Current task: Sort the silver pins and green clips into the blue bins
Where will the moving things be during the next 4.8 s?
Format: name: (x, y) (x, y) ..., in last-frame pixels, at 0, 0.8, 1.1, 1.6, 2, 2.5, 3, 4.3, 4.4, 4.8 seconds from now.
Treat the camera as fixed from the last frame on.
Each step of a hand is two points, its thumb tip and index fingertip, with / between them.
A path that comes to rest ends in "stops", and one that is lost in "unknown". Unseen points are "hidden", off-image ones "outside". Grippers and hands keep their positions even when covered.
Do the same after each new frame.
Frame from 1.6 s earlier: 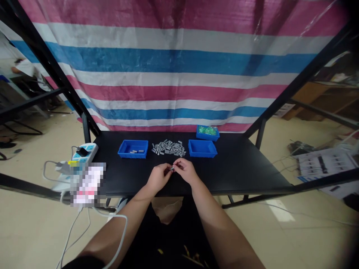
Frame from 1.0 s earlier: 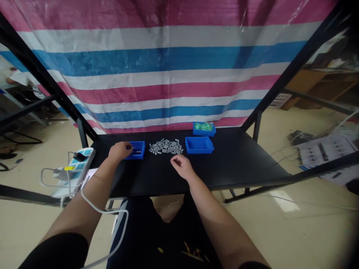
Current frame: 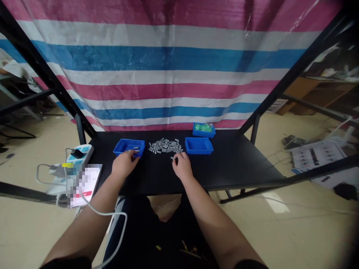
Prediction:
silver pin: (172, 158) (163, 158) (138, 144) hidden hidden hidden hidden hidden hidden hidden
silver pin: hidden hidden hidden (176, 157) (171, 157) (167, 163) (134, 146) hidden hidden hidden
short silver pin: hidden hidden hidden hidden hidden hidden hidden (176, 156) (176, 157) (185, 154)
left hand: (138, 157)/(137, 154) (160, 159)/(161, 157) (138, 145)/(136, 144) (135, 145)/(135, 144) (144, 151)/(146, 148) (164, 164)/(166, 162) (133, 147)/(132, 146) (145, 158)/(146, 158) (150, 165)/(152, 165) (153, 166)/(155, 168)
right hand: (175, 160)/(174, 157) (173, 161)/(171, 156) (178, 158)/(177, 152) (179, 159)/(176, 158) (175, 159)/(173, 159) (171, 163)/(170, 161) (178, 159)/(181, 152) (177, 157)/(176, 158) (176, 158)/(176, 158) (184, 151)/(185, 150)

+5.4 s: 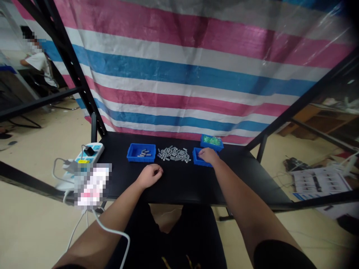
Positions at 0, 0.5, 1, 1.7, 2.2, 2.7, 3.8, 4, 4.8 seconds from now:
right hand: (200, 156)/(198, 155) (188, 161)/(188, 162) (183, 167)/(181, 168) (198, 152)/(200, 157) (183, 157)/(182, 155) (164, 161)/(163, 160) (206, 158)/(204, 158) (205, 157)/(204, 155) (163, 159)/(162, 159)

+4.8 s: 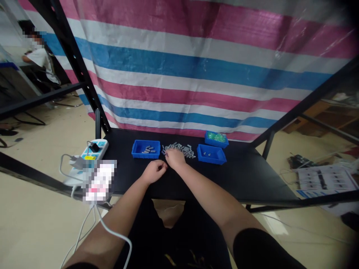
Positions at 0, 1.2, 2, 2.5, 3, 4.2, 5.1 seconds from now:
right hand: (167, 155)/(166, 156) (207, 154)/(207, 154) (191, 156)/(191, 157) (216, 154)/(215, 152) unknown

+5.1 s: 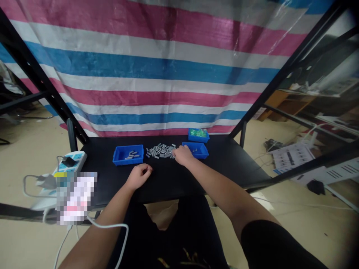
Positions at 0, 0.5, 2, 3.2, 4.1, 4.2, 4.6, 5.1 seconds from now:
short silver pin: hidden hidden hidden (175, 158) (178, 156) (185, 153) (189, 152) hidden
right hand: (178, 156)/(175, 156) (185, 149)/(184, 150) (175, 160)/(173, 161) (177, 161)/(174, 158) (181, 158)/(178, 157) (187, 155)/(184, 154) (191, 153)/(189, 153) (182, 158)/(179, 154)

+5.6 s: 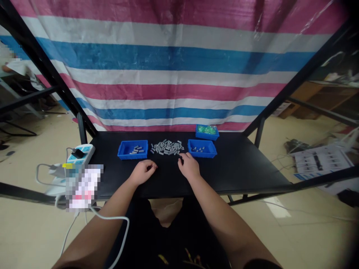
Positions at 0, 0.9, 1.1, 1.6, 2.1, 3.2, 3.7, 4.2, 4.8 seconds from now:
short silver pin: (179, 158) (187, 151) (195, 149) hidden hidden hidden hidden hidden hidden
short silver pin: hidden hidden hidden hidden hidden hidden (180, 158) (179, 160) (192, 150)
left hand: (155, 167)/(156, 169) (155, 167)/(156, 169) (155, 167)/(156, 169) (155, 167)/(156, 169) (157, 162)/(159, 152) (143, 154)/(144, 150) (143, 154)/(144, 152) (147, 154)/(145, 153) (148, 157)/(149, 153)
right hand: (181, 159)/(179, 155) (189, 154)/(187, 152) (195, 151)/(195, 149) (187, 155)/(186, 153) (178, 160)/(178, 151) (183, 159)/(181, 155) (182, 159)/(179, 158) (180, 161)/(178, 161) (194, 152)/(193, 148)

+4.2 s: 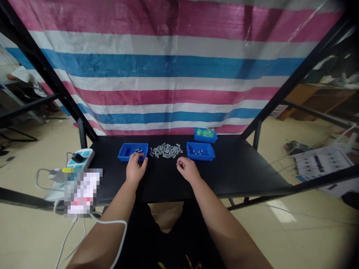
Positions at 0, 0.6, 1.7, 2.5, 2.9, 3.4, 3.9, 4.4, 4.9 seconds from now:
short silver pin: (178, 163) (191, 153) hidden hidden hidden hidden hidden hidden hidden
silver pin: hidden hidden hidden (165, 169) (160, 160) (144, 154) hidden hidden hidden
silver pin: hidden hidden hidden hidden hidden hidden (171, 163) (168, 165) (164, 166)
left hand: (146, 158)/(144, 156) (147, 161)/(148, 157) (147, 159)/(148, 158) (161, 170)/(163, 165) (158, 164)/(159, 163) (145, 157)/(145, 155) (145, 157)/(144, 155) (161, 169)/(163, 165) (160, 169)/(162, 168)
right hand: (179, 164)/(177, 164) (192, 155)/(191, 151) (176, 164)/(174, 154) (170, 170)/(167, 172) (168, 170)/(166, 157) (173, 166)/(167, 160) (175, 165)/(170, 163) (172, 168)/(170, 170) (170, 171)/(169, 171)

